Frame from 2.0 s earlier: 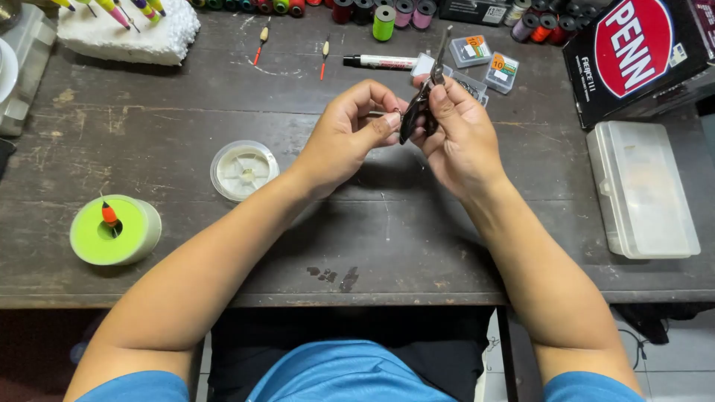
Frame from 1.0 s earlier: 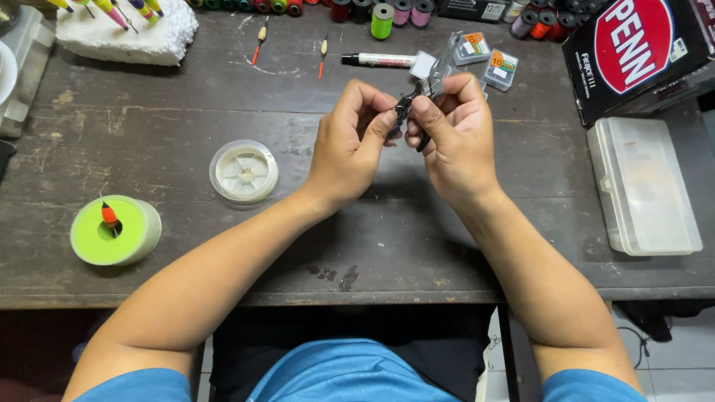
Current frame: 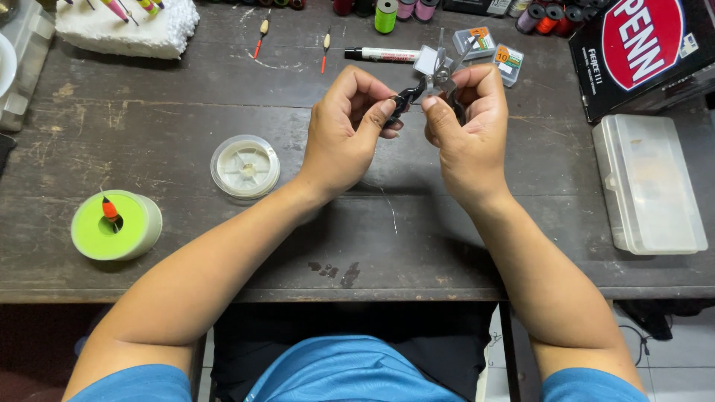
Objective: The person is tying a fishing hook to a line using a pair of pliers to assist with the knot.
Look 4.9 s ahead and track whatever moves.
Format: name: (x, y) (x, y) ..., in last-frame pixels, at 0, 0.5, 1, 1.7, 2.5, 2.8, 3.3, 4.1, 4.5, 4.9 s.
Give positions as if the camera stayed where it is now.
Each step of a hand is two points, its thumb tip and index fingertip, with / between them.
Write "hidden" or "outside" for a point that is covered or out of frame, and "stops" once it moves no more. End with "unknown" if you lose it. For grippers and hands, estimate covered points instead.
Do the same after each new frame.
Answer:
black-handled fishing pliers: (433, 83) (435, 85) (442, 91) (447, 91) (437, 82) (438, 82) (435, 94) (435, 104) (432, 111) (404, 116)
small metal fishing hook: hidden hidden (381, 125) (383, 126) hidden hidden hidden (370, 68) (374, 69) (379, 76)
thin clear fishing line: (390, 207) (390, 207) (388, 205) (391, 206) (394, 211) (393, 210) (392, 215) hidden hidden (374, 180)
left hand: (394, 101)/(385, 104) (395, 103)/(386, 106) (402, 110)/(394, 110) (404, 112)/(397, 113) (392, 99)/(385, 101) (393, 99)/(385, 102) (394, 101)/(388, 101) (363, 71)/(361, 71) (370, 71)/(365, 70) (384, 81)/(374, 79)
right hand: (429, 97)/(453, 91) (425, 103)/(454, 94) (415, 114)/(452, 100) (416, 114)/(459, 101) (490, 61)/(451, 82) (482, 64)/(450, 78) (457, 76)/(400, 85) (487, 72)/(414, 118) (466, 87)/(408, 135) (408, 129)/(383, 135)

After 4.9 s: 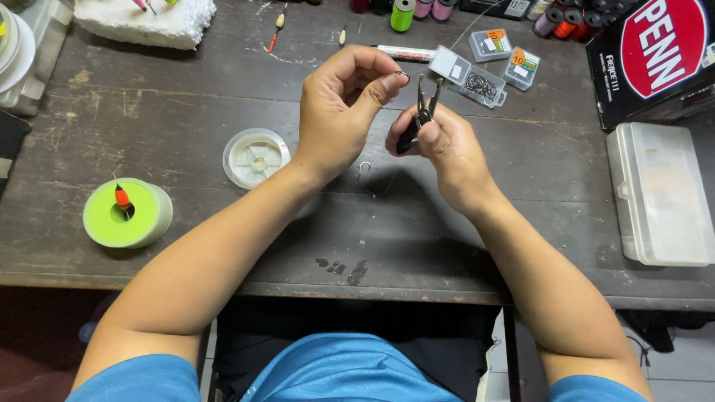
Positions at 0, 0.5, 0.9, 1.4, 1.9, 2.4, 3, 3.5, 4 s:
black-handled fishing pliers: (422, 115) (428, 117) (435, 120) (436, 127) (439, 136) (437, 141) (440, 141) (498, 80) (558, 116)
small metal fishing hook: (400, 74) (391, 77) (400, 78) (414, 110) (422, 121) (426, 124) (427, 125) (395, 85) (389, 67)
thin clear fishing line: (389, 179) (384, 189) (407, 146) (415, 167) hidden hidden hidden hidden (405, 94)
left hand: (404, 79)/(395, 77) (399, 81)/(398, 72) (393, 74)/(399, 78) (411, 104)/(419, 105) (419, 121)/(424, 121) (422, 124)/(422, 125) (421, 125)/(422, 126) (391, 77)/(387, 85) (385, 64)/(382, 70)
right hand: (428, 129)/(399, 134) (409, 127)/(403, 125) (422, 133)/(415, 117) (436, 135)/(428, 111) (430, 136)/(435, 117) (427, 130)/(429, 121) (429, 129)/(437, 127) (487, 86)/(480, 81) (546, 123)/(565, 124)

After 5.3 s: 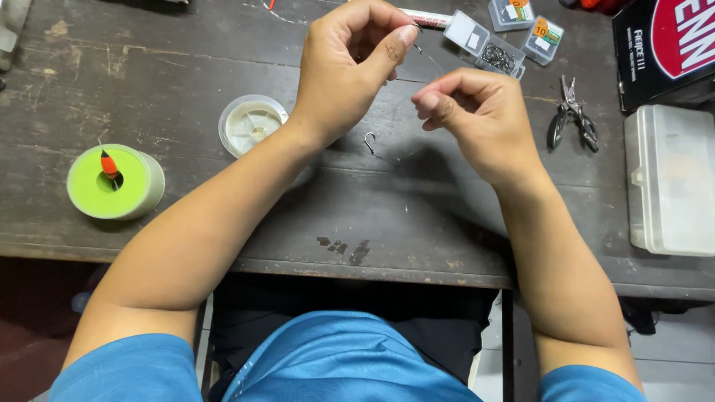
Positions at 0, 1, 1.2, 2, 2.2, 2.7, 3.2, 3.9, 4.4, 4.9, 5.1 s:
small metal fishing hook: (416, 42) (399, 59) (404, 71) (423, 109) (413, 124) (406, 113) (436, 75) (410, 82) (411, 79) (429, 117) (420, 115)
small metal fishing hook: (370, 142) (370, 142) (370, 142) (370, 142) (370, 142) (370, 142) (370, 142) (370, 142) (393, 118) (480, 127) (440, 136)
thin clear fishing line: (430, 61) (416, 76) (438, 84) (413, 81) (424, 69) (431, 55) (416, 51) (402, 70) (400, 87) (419, 86) (422, 85)
left hand: (413, 30)/(409, 35) (395, 50)/(386, 39) (434, 83)/(420, 83) (384, 59)/(382, 55) (390, 55)/(387, 57) (403, 53)/(399, 58) (389, 42)/(388, 48) (398, 41)/(403, 42) (404, 54)/(411, 55) (386, 55)/(393, 53) (387, 68)/(395, 69)
right hand: (421, 94)/(419, 103) (450, 70)/(427, 83) (451, 65)/(423, 64) (440, 86)/(434, 101) (456, 78)/(449, 91) (455, 70)/(449, 83) (426, 112)/(447, 95) (391, 142)/(401, 136) (395, 119)/(391, 126) (435, 127)/(439, 127) (444, 106)/(438, 106)

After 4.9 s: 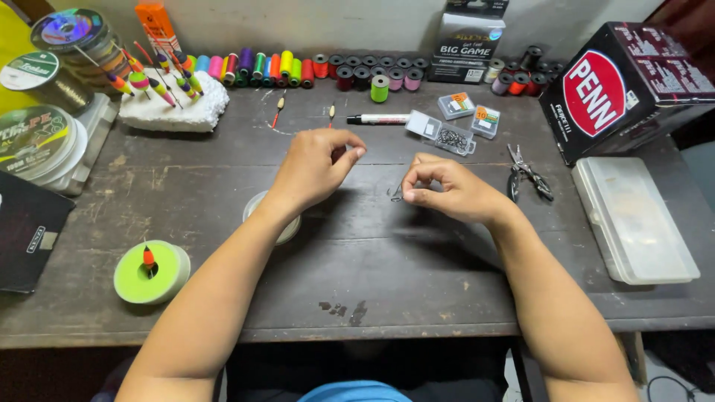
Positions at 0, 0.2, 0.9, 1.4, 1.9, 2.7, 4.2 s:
small metal fishing hook: (397, 191) (390, 190) hidden hidden hidden (411, 195) hidden
small metal fishing hook: (394, 198) (376, 205) (377, 210) (378, 213) (374, 211) (357, 203) (369, 205)
thin clear fishing line: (385, 170) (387, 168) (398, 162) (393, 160) (395, 168) (390, 158) (388, 160)
left hand: (357, 151)/(363, 149) (359, 160)/(366, 160) (367, 167)/(375, 164) (386, 162)/(391, 156) (391, 174)/(394, 167) (384, 160)/(390, 153) (380, 157)/(379, 161)
right hand: (402, 198)/(407, 197) (407, 181)/(403, 182) (414, 147)/(414, 146) (395, 156)/(395, 154) (392, 159)/(395, 157) (395, 159)/(390, 158) (390, 163)/(391, 163)

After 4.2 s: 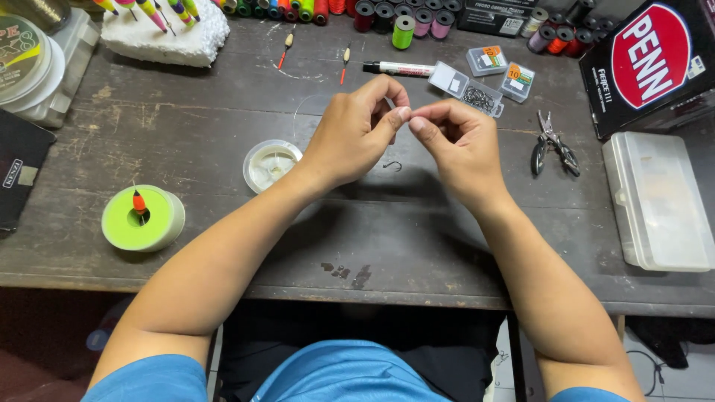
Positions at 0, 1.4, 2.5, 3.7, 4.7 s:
small metal fishing hook: (392, 165) (391, 163) (385, 165) (376, 179) hidden
left hand: (403, 111)/(400, 117) (408, 111)/(409, 118) (411, 124)/(407, 130) (393, 118)/(408, 106) (411, 115)/(410, 123)
right hand: (412, 120)/(413, 120) (415, 110)/(418, 105) (428, 117)/(422, 124) (425, 122)/(418, 132) (415, 117)/(422, 104)

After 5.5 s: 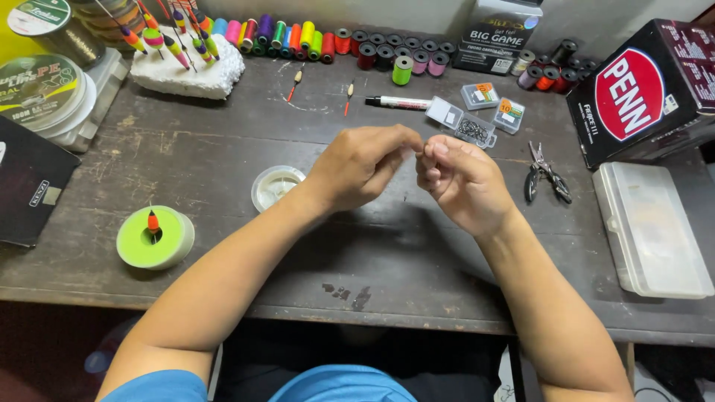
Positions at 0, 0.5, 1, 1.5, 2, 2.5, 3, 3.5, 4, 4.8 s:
small metal fishing hook: hidden hidden (396, 194) hidden hidden hidden hidden hidden (384, 211) hidden
left hand: (408, 145)/(421, 146) (408, 144)/(409, 147) (408, 143)/(408, 149) (402, 142)/(413, 148) (414, 159)/(411, 165) (407, 154)/(404, 166) (399, 133)/(407, 136) (406, 146)/(422, 151) (415, 155)/(427, 161) (405, 134)/(413, 129)
right hand: (437, 148)/(429, 154) (414, 153)/(420, 124) (417, 145)/(417, 142) (429, 156)/(423, 161) (431, 138)/(423, 145) (413, 147)/(415, 140) (422, 149)/(416, 158) (442, 144)/(433, 153) (429, 150)/(421, 161) (424, 149)/(418, 151)

